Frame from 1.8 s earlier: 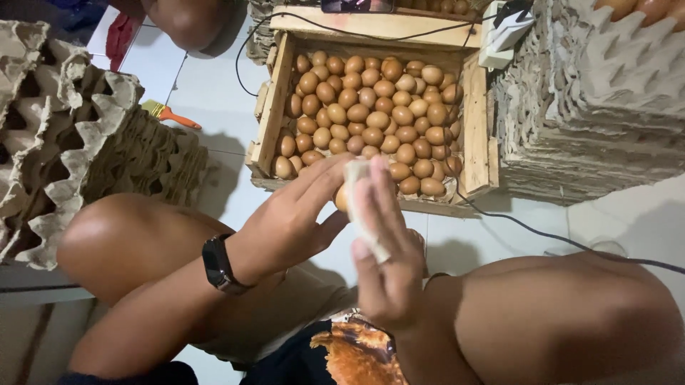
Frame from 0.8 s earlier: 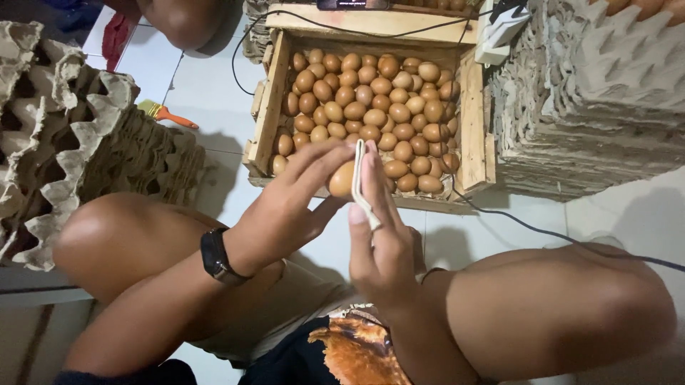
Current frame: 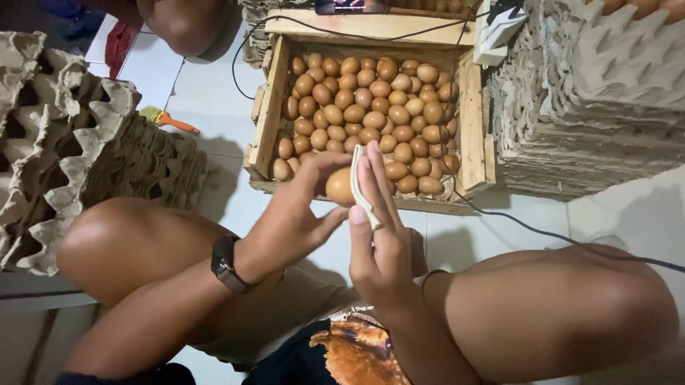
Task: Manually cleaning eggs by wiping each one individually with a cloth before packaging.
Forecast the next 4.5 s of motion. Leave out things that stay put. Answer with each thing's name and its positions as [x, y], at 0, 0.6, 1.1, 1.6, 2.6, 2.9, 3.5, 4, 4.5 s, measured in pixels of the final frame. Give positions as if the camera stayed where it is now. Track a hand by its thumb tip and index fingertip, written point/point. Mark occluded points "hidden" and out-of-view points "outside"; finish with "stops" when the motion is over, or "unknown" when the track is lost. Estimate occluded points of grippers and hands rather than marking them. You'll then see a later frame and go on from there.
brown egg: [341, 187] [332, 166] [348, 182] [367, 187] [378, 195] [361, 198] [332, 175] [362, 173] [338, 192]
folded off-white cloth: [360, 186] [345, 199] [368, 195] [389, 191] [370, 173] [358, 179] [310, 152] [333, 175] [327, 165]
left hand: [347, 214]/[346, 158] [343, 198]/[337, 143] [357, 211]/[361, 153] [368, 213]/[366, 164] [359, 172]/[342, 123] [336, 160]/[374, 160] [317, 154]/[344, 162] [346, 157]/[348, 170] [322, 169]/[347, 174]
right hand: [356, 210]/[361, 160] [338, 224]/[345, 173] [364, 221]/[371, 167] [396, 203]/[385, 153] [399, 160]/[379, 156] [371, 167]/[357, 162] [323, 186]/[327, 152] [346, 168]/[366, 148] [328, 189]/[339, 155]

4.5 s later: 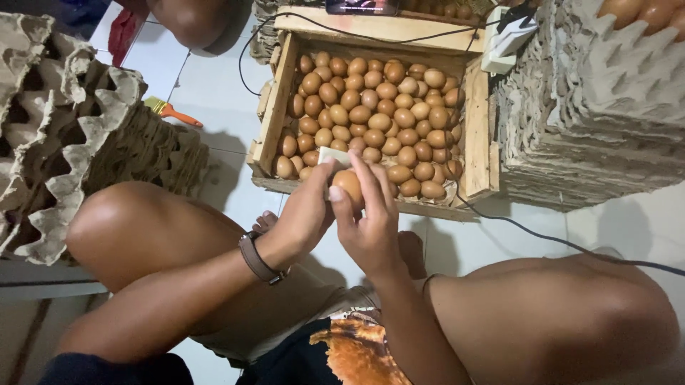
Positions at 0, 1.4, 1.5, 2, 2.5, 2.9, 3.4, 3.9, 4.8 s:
brown egg: [346, 188] [367, 186] [350, 201] [388, 173] [359, 189] [361, 193] [371, 182] [367, 187] [389, 191]
folded off-white cloth: [333, 160] [344, 170] [355, 168] [349, 186] [340, 167] [341, 166] [341, 188] [342, 194] [361, 210]
left hand: [328, 165]/[352, 171] [333, 161]/[349, 162] [325, 167]/[346, 180] [328, 174]/[359, 184] [338, 167]/[374, 184] [331, 160]/[361, 173] [328, 172]/[365, 166] [324, 171]/[366, 180] [345, 196]/[378, 172]
right hand: [335, 185]/[348, 151] [348, 185]/[373, 171] [321, 204]/[353, 178] [368, 176]/[394, 156] [342, 204]/[370, 167] [344, 214]/[373, 172] [354, 198]/[384, 159] [348, 202]/[377, 165] [370, 207]/[397, 170]

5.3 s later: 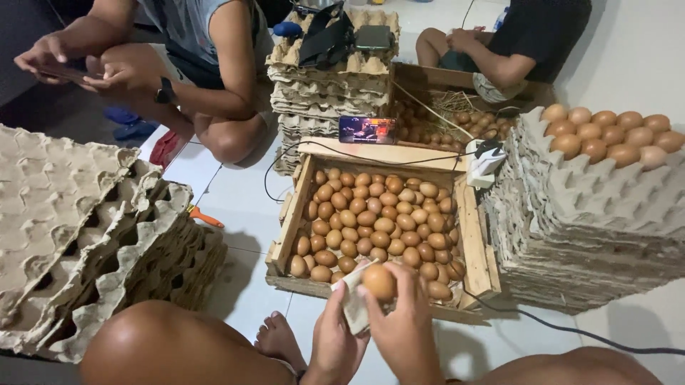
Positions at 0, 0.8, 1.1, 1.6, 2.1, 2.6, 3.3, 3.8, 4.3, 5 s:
brown egg: [378, 282] [356, 287] [369, 282] [355, 294] [374, 282] [356, 298] [360, 293] [354, 298] [374, 280] [371, 284]
folded off-white cloth: [355, 296] [344, 290] [351, 301] [346, 295] [354, 306] [346, 282] [344, 296] [350, 282] [354, 303] [351, 300]
left hand: [340, 288]/[368, 269] [332, 283]/[360, 259] [338, 288]/[365, 268] [335, 287]/[363, 265] [337, 295]/[362, 282] [333, 288]/[361, 265] [336, 292]/[360, 271] [332, 287]/[363, 264] [340, 293]/[363, 271] [341, 288]/[365, 265]
right hand: [362, 294]/[386, 266] [351, 305]/[353, 270] [361, 301]/[373, 264] [353, 315]/[353, 281] [362, 299]/[373, 262] [351, 318]/[349, 284] [352, 311]/[359, 271] [349, 318]/[352, 280] [359, 294]/[375, 259] [358, 299]/[369, 262]

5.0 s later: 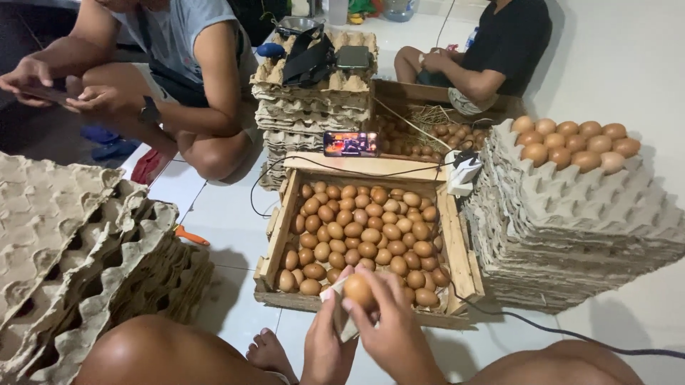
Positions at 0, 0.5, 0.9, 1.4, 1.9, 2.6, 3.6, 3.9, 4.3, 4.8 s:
brown egg: [360, 291] [358, 292] [353, 287] [344, 294] [354, 277] [353, 282] [341, 305] stops
folded off-white cloth: [341, 308] [339, 303] [335, 295] [335, 281] [336, 297] [335, 299] [331, 284] stops
left hand: [331, 297]/[353, 273] [328, 294]/[353, 271] [326, 287]/[349, 263] [320, 286]/[347, 260] [324, 288]/[344, 263] [322, 276]/[352, 272] [309, 275]/[339, 264] [332, 279]/[347, 263] [316, 284]/[345, 261] [311, 277]/[344, 267]
right hand: [348, 306]/[357, 270] [347, 303]/[356, 272] [341, 303]/[345, 265] [343, 314]/[338, 276] [340, 290]/[350, 255] [338, 291]/[348, 259] [324, 319]/[348, 285] [324, 310]/[340, 281] [325, 316]/[335, 285] [327, 321]/[333, 281]

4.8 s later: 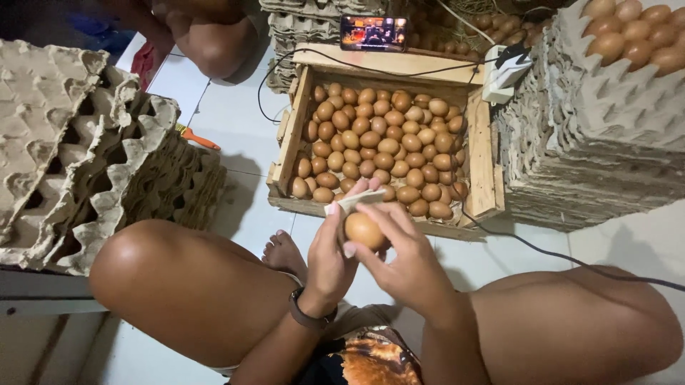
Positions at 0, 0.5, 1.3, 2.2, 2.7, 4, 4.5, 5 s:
brown egg: [364, 230] [389, 207] [386, 205] [360, 223] [359, 225] [377, 208] [366, 222] [355, 239]
folded off-white cloth: [352, 204] [360, 226] [358, 224] [349, 203] [350, 200] [354, 228] [349, 225] [362, 205]
left hand: [333, 199]/[369, 190] [341, 201]/[375, 193] [343, 200]/[374, 192] [334, 209]/[359, 183] [336, 211]/[361, 185] [366, 242]/[354, 203] [339, 215]/[369, 192] [344, 220]/[367, 196]
right hand: [349, 245]/[357, 205] [368, 217]/[394, 189] [368, 212]/[390, 189] [348, 240]/[355, 201] [351, 245]/[354, 206] [358, 216]/[376, 183] [361, 233]/[359, 198] [345, 258]/[344, 213]

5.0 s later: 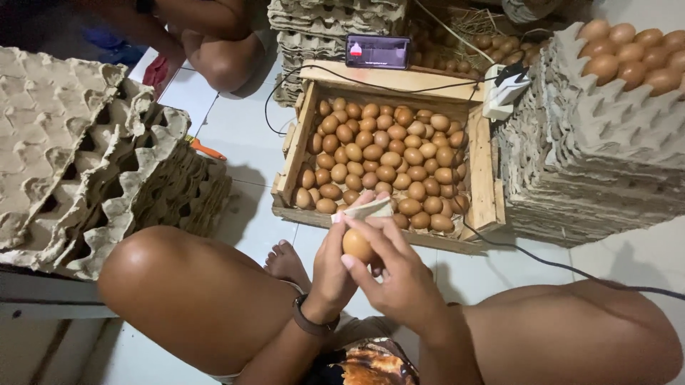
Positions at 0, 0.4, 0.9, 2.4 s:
brown egg: [358, 245] [361, 243] [377, 226] [363, 244]
folded off-white cloth: [365, 212] [367, 211] [358, 235] [356, 219]
right hand: [348, 264]/[347, 219] [353, 260]/[353, 219] [367, 237]/[375, 200] [355, 261]/[367, 226]

